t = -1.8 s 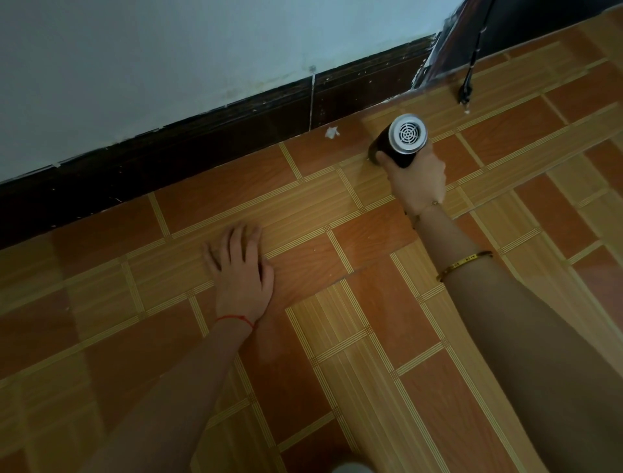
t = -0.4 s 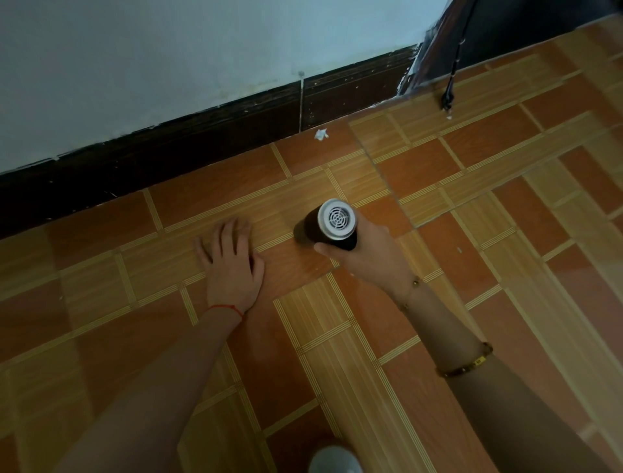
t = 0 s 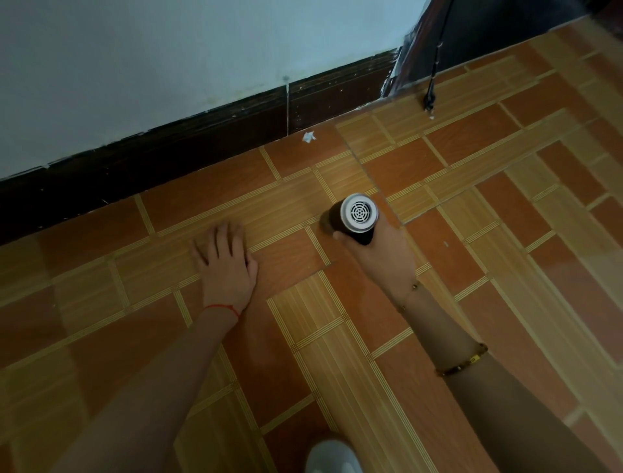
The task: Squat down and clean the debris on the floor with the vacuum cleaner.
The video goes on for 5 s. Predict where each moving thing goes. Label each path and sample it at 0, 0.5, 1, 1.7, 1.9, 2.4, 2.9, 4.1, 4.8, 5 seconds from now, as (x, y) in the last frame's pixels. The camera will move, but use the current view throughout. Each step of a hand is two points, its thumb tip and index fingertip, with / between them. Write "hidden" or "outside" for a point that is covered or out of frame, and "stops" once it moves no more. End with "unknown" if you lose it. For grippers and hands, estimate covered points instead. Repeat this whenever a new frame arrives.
black handheld vacuum cleaner: (353, 217) (355, 166) (327, 127) (309, 151) (309, 173) (328, 232) (381, 238) (463, 234) (390, 190) (357, 189)
left hand: (247, 254)/(237, 231) (241, 240)/(231, 217) (241, 238)/(232, 214) (242, 237)/(233, 214) (243, 237)/(233, 215) (261, 255)/(254, 232) (283, 264)/(277, 238) (286, 270)/(276, 239) stops
right hand: (334, 230)/(361, 204) (335, 177)/(364, 155) (306, 135)/(334, 120) (295, 165)/(311, 148) (296, 191)/(309, 170) (313, 248)/(329, 217) (362, 249)/(389, 222) (442, 237)/(477, 230) (369, 197)/(401, 184) (338, 200)/(367, 178)

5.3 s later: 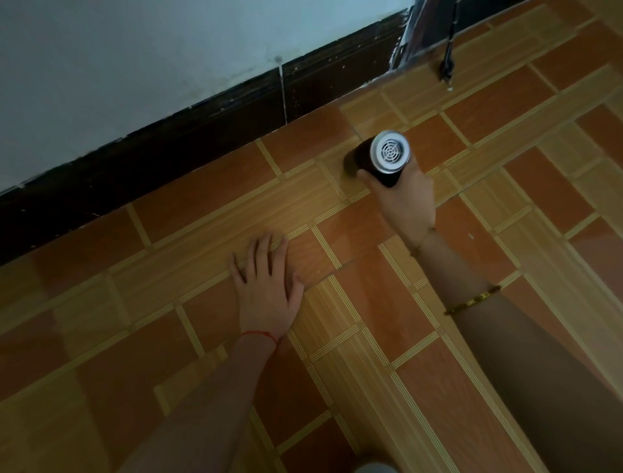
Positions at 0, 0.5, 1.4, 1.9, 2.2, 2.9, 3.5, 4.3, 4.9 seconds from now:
black handheld vacuum cleaner: (382, 158) (341, 137) (341, 127) (349, 193) (401, 196) (345, 227) (237, 270) (263, 273) (241, 271)
left hand: (293, 275)/(280, 240) (292, 275)/(280, 239) (293, 275)/(281, 241) (295, 275)/(280, 242) (295, 275)/(282, 242) (244, 289)/(230, 266) (183, 325)/(161, 298) (182, 326)/(163, 299) (139, 367)/(118, 342)
right hand: (359, 170)/(393, 145) (320, 151)/(348, 126) (322, 142)/(351, 115) (331, 212)/(352, 180) (378, 212)/(409, 185) (328, 249)/(350, 212) (224, 298)/(239, 247) (247, 302)/(265, 256) (227, 297)/(241, 270)

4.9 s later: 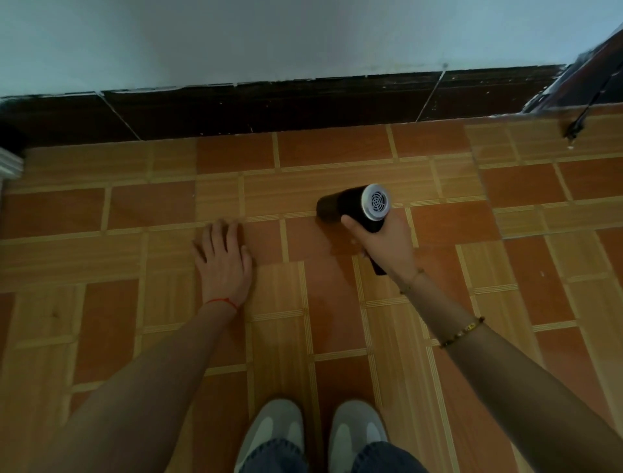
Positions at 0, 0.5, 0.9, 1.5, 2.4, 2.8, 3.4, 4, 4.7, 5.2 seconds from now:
black handheld vacuum cleaner: (358, 206) (282, 182) (220, 181) (226, 146) (225, 173) (221, 210) (221, 235) (148, 191) (85, 176) (103, 161)
left hand: (243, 248)/(232, 226) (194, 263)/(177, 247) (196, 264)/(177, 243) (196, 263)/(177, 243) (193, 262)/(178, 243) (186, 267)/(176, 244) (154, 289)/(138, 270) (144, 292)/(125, 274) stops
right hand: (343, 218)/(355, 208) (267, 198)/(287, 176) (207, 199)/(224, 173) (207, 161)/(230, 138) (206, 189)/(228, 168) (211, 230)/(221, 208) (221, 255)/(228, 245) (132, 212)/(151, 180) (70, 200)/(89, 166) (85, 182)/(109, 150)

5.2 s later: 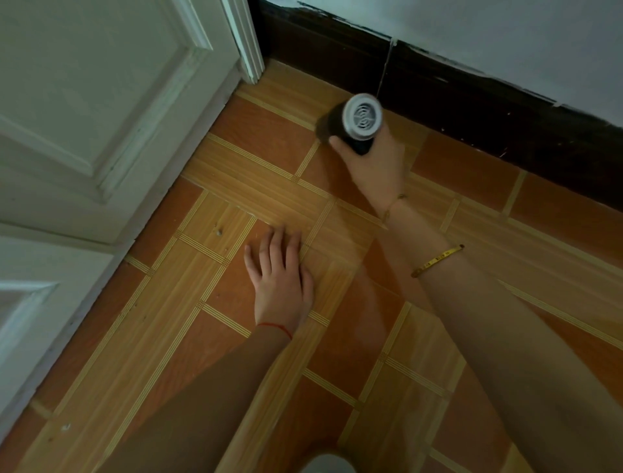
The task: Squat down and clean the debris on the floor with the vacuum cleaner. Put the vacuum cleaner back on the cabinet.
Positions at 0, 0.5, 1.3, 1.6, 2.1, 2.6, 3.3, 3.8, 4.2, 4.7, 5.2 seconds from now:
black handheld vacuum cleaner: (353, 123) (363, 182) (439, 284) (527, 304) (544, 328) (534, 354) (597, 373) (525, 312) (521, 315) (490, 326) (490, 308)
left hand: (302, 264)/(293, 234) (303, 266)/(294, 234) (329, 275)/(323, 248) (370, 290)/(368, 260) (393, 301)/(389, 266) (393, 301)/(389, 266) (393, 303)/(389, 267) (393, 299)/(389, 265) (439, 272)/(439, 275) (448, 295)/(429, 274) (448, 283)/(436, 265)
right hand: (329, 138)/(360, 113) (342, 199)/(368, 166) (418, 303)/(441, 268) (499, 317)/(531, 293) (518, 341)/(553, 315) (511, 367)/(543, 337) (568, 379)/(606, 358) (506, 319)/(495, 332) (523, 316)/(490, 337) (504, 335)/(471, 359) (503, 326)/(466, 339)

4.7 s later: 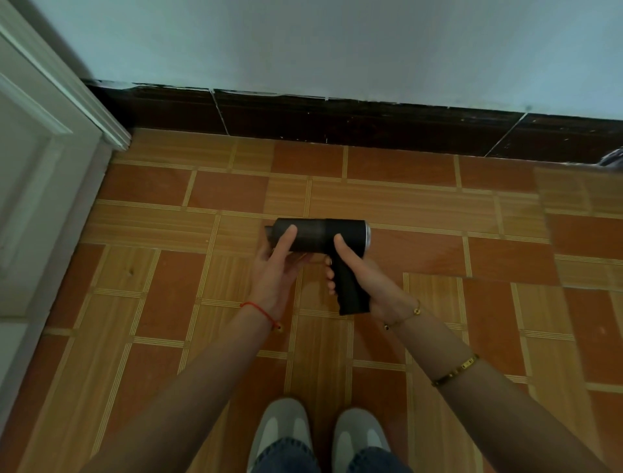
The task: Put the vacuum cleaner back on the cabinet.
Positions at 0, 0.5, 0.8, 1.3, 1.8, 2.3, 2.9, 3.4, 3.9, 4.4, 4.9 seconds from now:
black handheld vacuum cleaner: (330, 241) (328, 230) (324, 229) (326, 94) hidden hidden hidden hidden hidden hidden hidden
left hand: (295, 232)/(292, 229) (293, 225)/(291, 220) (289, 225)/(290, 220) (237, 63)/(244, 92) unknown
right hand: (329, 238)/(324, 266) (332, 235)/(326, 259) (328, 234)/(323, 258) (333, 87)/(323, 164) unknown

